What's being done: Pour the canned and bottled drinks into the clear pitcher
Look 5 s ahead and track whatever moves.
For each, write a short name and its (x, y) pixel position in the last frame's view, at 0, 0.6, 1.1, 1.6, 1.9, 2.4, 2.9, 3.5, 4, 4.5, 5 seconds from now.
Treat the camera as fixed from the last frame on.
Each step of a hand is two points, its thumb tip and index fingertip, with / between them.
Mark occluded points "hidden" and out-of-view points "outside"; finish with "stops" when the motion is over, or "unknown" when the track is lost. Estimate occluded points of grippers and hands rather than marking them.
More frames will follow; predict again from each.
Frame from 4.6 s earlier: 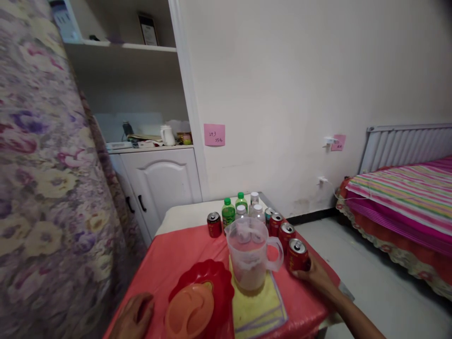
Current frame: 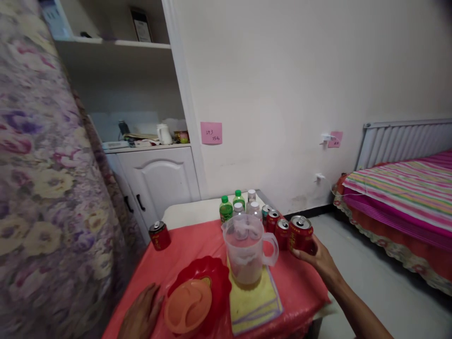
red drink can with yellow lettering: (301, 236) (277, 197) (266, 208) (262, 208) (261, 210) (260, 211) (258, 213) stops
right hand: (294, 248)/(296, 233) (274, 211)/(279, 190) (271, 218)/(267, 198) (271, 217)/(264, 198) (272, 217)/(263, 197) (273, 218)/(261, 199) (272, 218)/(260, 199) (271, 217)/(258, 201) stops

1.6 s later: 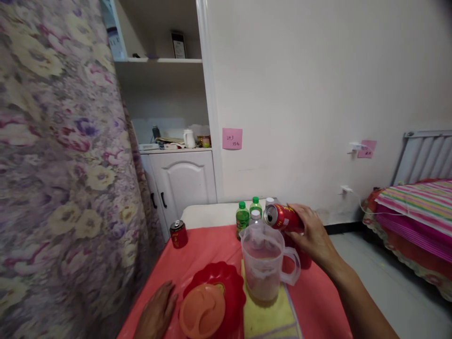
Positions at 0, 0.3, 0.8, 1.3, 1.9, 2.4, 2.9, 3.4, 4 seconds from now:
red drink can with yellow lettering: (284, 218) (282, 219) (280, 221) (279, 222) stops

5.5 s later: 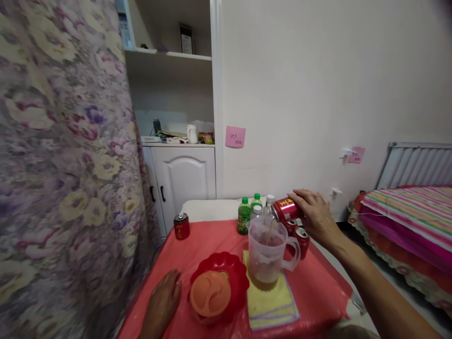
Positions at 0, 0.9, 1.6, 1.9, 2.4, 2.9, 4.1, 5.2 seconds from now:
red drink can with yellow lettering: (287, 209) (284, 206) (276, 212) (271, 216) (271, 220) (273, 218) (300, 215) (305, 213)
left hand: (178, 281)/(179, 273) (178, 280)/(179, 273) (177, 281)/(179, 274) (177, 281)/(180, 274) (178, 281)/(180, 274) (177, 281)/(179, 274) (173, 283)/(179, 276) (162, 331)/(170, 308)
right hand: (303, 210)/(289, 196) (299, 203)/(283, 193) (291, 210)/(272, 200) (285, 212)/(266, 204) (282, 215)/(265, 207) (284, 216)/(266, 208) (297, 224)/(300, 208) (304, 219)/(298, 215)

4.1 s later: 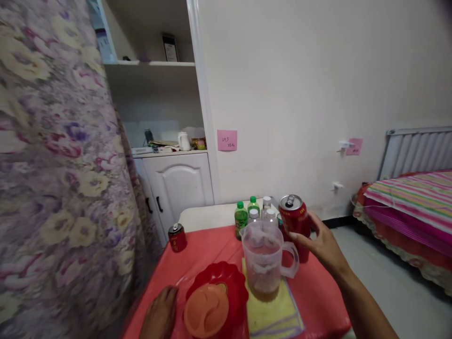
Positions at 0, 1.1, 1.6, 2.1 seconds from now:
red drink can with yellow lettering: (295, 218) (299, 216) (294, 217) (278, 235)
left hand: (170, 300)/(178, 291) outside/(165, 329) unknown
right hand: (291, 229)/(295, 210) (297, 224)/(293, 218) (294, 223)/(287, 217) (277, 257)/(276, 225)

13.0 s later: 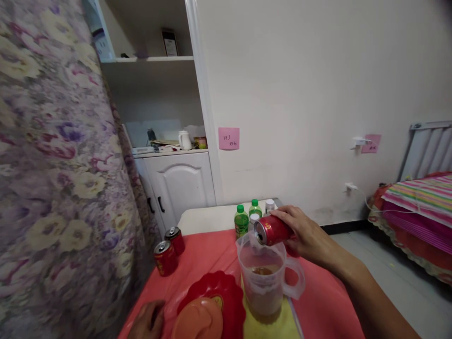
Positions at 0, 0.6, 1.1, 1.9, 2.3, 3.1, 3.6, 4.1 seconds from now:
right hand: (290, 235)/(268, 215) (286, 233)/(264, 215) (284, 232)/(263, 216) (284, 231)/(262, 216) (283, 229)/(262, 215) (282, 226)/(264, 212) stops

